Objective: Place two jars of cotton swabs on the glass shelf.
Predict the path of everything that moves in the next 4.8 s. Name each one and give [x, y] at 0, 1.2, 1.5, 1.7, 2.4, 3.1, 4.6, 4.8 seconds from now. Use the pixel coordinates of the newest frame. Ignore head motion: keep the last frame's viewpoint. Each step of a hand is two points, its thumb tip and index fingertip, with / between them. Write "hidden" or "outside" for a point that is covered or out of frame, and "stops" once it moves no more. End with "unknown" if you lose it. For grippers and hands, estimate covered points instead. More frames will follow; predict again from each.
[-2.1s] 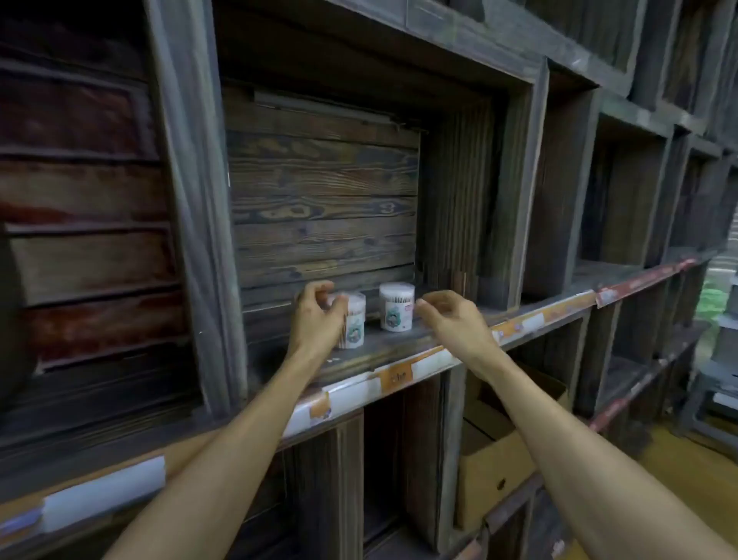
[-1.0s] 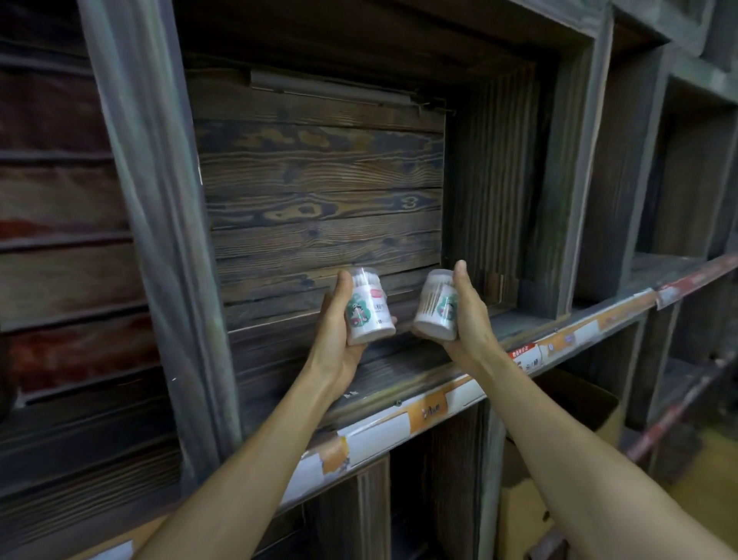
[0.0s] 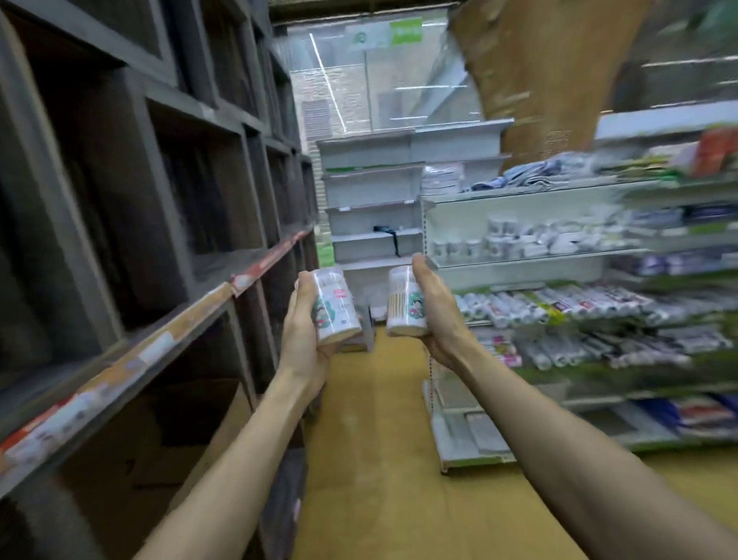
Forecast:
large green-label cotton swab jar: [333, 306] [490, 239] [479, 239] [472, 238] [462, 223] [451, 221] stops
large green-label cotton swab jar: [407, 301] [524, 247] [506, 246] [499, 241] [478, 226] [475, 223] [457, 228] [457, 228]
left hand: [315, 269]/[333, 280] [476, 233]/[482, 239] [465, 235]/[473, 243] [458, 236]/[466, 241] [449, 221]/[451, 230] [451, 222]/[435, 224] [445, 224]/[432, 223] [443, 224]/[437, 222]
right hand: [409, 258]/[398, 280] [528, 227]/[518, 236] [510, 226]/[500, 238] [503, 225]/[493, 236] [479, 212]/[471, 222] [477, 210]/[470, 218] [458, 221]/[458, 217] [466, 218]/[467, 216]

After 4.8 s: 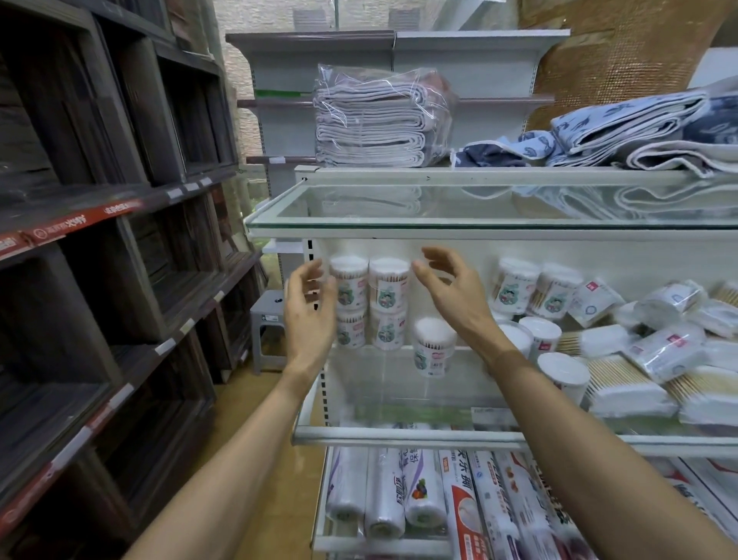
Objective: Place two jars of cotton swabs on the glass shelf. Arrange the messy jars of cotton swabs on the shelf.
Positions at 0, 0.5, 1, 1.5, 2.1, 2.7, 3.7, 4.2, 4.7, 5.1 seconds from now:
large green-label cotton swab jar: [432, 348] [419, 346] [385, 353] [345, 350] stops
large green-label cotton swab jar: [513, 285] [513, 285] [513, 285] [513, 285] [515, 275] [459, 286] [349, 297] [345, 302] stops
large green-label cotton swab jar: [555, 291] [555, 291] [555, 291] [555, 291] [555, 291] [555, 291] [555, 291] [555, 291] [551, 287] [474, 287]
left hand: [333, 276]/[322, 262] [359, 336]/[365, 331] [386, 362]/[359, 327] [357, 363]/[334, 330] [347, 309]/[343, 301] [391, 311]/[389, 303] [353, 314]/[343, 293] [331, 303]/[317, 282] [410, 332]/[416, 325] [424, 352]/[417, 337]
right hand: [416, 262]/[423, 249] [427, 324]/[437, 307] [386, 326]/[390, 312] [399, 304]/[400, 300] [505, 260]/[523, 249] [470, 269]/[484, 268] [363, 278]/[366, 267] [398, 266]/[398, 259] [540, 279]/[560, 266] [484, 269]/[492, 267]

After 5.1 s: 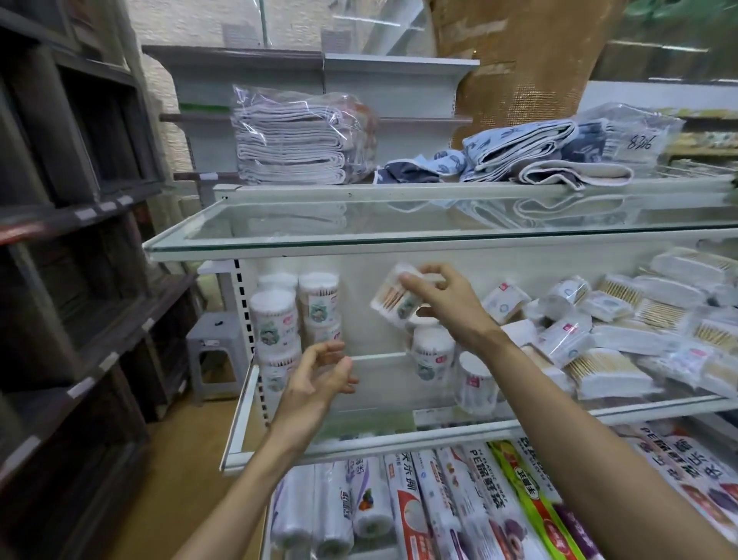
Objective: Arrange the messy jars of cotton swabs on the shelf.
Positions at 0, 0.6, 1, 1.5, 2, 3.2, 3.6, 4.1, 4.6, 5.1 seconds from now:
large green-label cotton swab jar: [398, 296] [328, 348] [322, 349] [323, 358] [322, 364] stops
large green-label cotton swab jar: [432, 353] [432, 353] [432, 353] [432, 353] hidden [332, 312] [317, 316] stops
small red-logo cotton swab jar: [477, 383] [477, 383] [477, 383] [477, 383] [477, 383] [477, 383] [477, 383] [477, 383] [487, 360] [466, 341]
left hand: [350, 362]/[345, 348] [310, 368]/[320, 359] [292, 361]/[326, 365] [257, 365]/[282, 374] [282, 367]/[304, 375] [301, 376]/[309, 371] [281, 377]/[292, 373] [399, 384]/[403, 377] [462, 380]/[452, 363] [434, 336]/[422, 330]
right hand: [403, 277]/[412, 276] [336, 317]/[337, 328] [330, 324]/[330, 329] [314, 350]/[326, 330] [361, 322]/[369, 306] [324, 297]/[336, 287] [304, 304]/[316, 290] [447, 328]/[452, 325] [469, 337]/[474, 340] [465, 326]/[460, 323]

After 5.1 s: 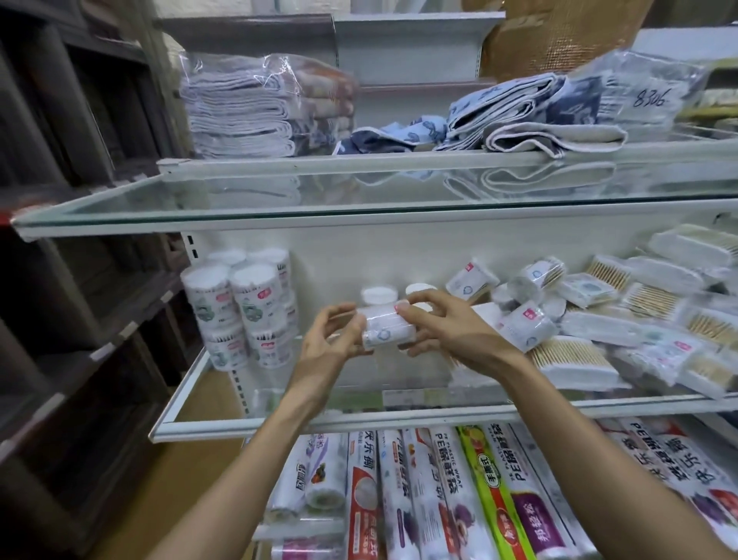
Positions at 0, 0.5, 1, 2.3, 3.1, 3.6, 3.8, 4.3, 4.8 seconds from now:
small red-logo cotton swab jar: [386, 326] [359, 304] [311, 314] stops
large green-label cotton swab jar: [379, 298] [379, 298] [379, 298] [348, 322] [206, 371] stops
small red-logo cotton swab jar: [397, 324] [397, 324] [397, 324] [397, 324] [397, 324] [397, 324] [397, 324] [398, 319] [377, 301]
left hand: [365, 319]/[360, 311] [342, 342]/[340, 340] [303, 349]/[307, 350] [340, 339]/[328, 324] [130, 359]/[185, 361] [109, 340]/[138, 329] [188, 320]/[201, 315] [358, 328]/[359, 322] [365, 317]/[370, 318]
right hand: [399, 308]/[400, 305] [355, 291]/[361, 279] [303, 310]/[308, 297] [336, 300]/[342, 295] [174, 378]/[197, 349] [209, 337]/[226, 327] [322, 299]/[320, 294] [393, 310]/[382, 295] [377, 271]/[379, 281]

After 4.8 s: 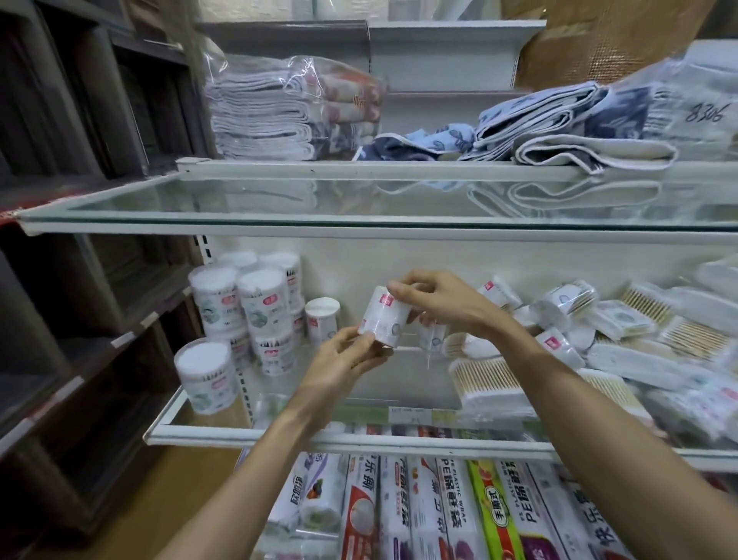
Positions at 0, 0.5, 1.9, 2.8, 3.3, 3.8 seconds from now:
small red-logo cotton swab jar: [386, 316] [356, 288] [316, 285] stops
small red-logo cotton swab jar: [432, 334] [432, 334] [424, 326] [356, 319] [344, 319] [342, 323]
left hand: [372, 333]/[378, 333] [336, 329]/[354, 342] [347, 343]/[359, 345] [363, 340]/[370, 338] [327, 342]/[330, 339] [330, 343]/[333, 339]
right hand: [388, 285]/[391, 295] [362, 282]/[369, 269] [414, 303]/[427, 286] [372, 306]/[373, 296] [348, 318]/[356, 299] [349, 323]/[354, 303]

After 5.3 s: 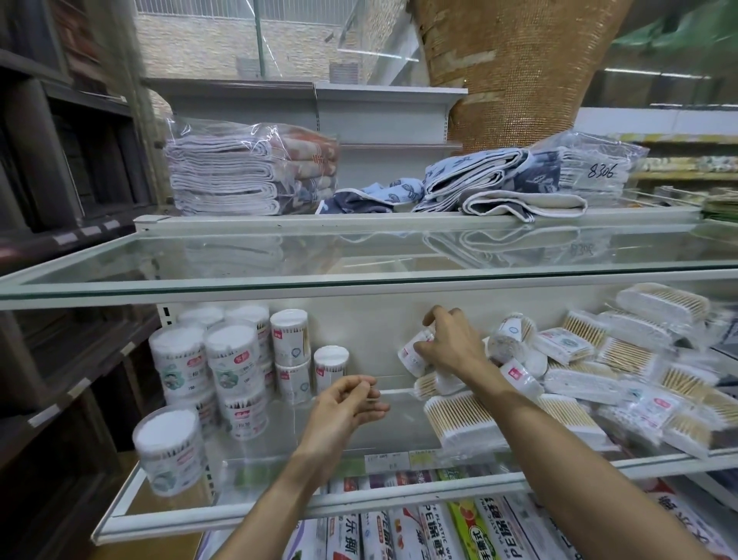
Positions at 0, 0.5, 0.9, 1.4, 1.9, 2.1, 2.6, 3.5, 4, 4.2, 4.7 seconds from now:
small red-logo cotton swab jar: [420, 351] [365, 363] [353, 362] [345, 357] [340, 333] [330, 333] stops
small red-logo cotton swab jar: [512, 336] [512, 336] [512, 336] [512, 336] [512, 336] [512, 336] [512, 336] [495, 325] [394, 353] [373, 367] [293, 390]
left hand: [365, 385]/[374, 384] [366, 378]/[354, 363] [346, 373]/[342, 368] [328, 364]/[356, 361] [318, 367]/[337, 369] [307, 376]/[327, 380] [328, 388]/[344, 387] [415, 369]/[423, 366] [391, 375]/[382, 361] [377, 387]/[361, 365] [259, 396]/[263, 379]
right hand: [420, 343]/[426, 321] [372, 335]/[371, 317] [361, 335]/[354, 324] [352, 330]/[344, 326] [340, 318]/[339, 308] [320, 326]/[324, 313] [354, 315]/[361, 300] [496, 347]/[502, 296] [410, 373]/[407, 317] [385, 354]/[383, 329] [298, 393]/[301, 371]

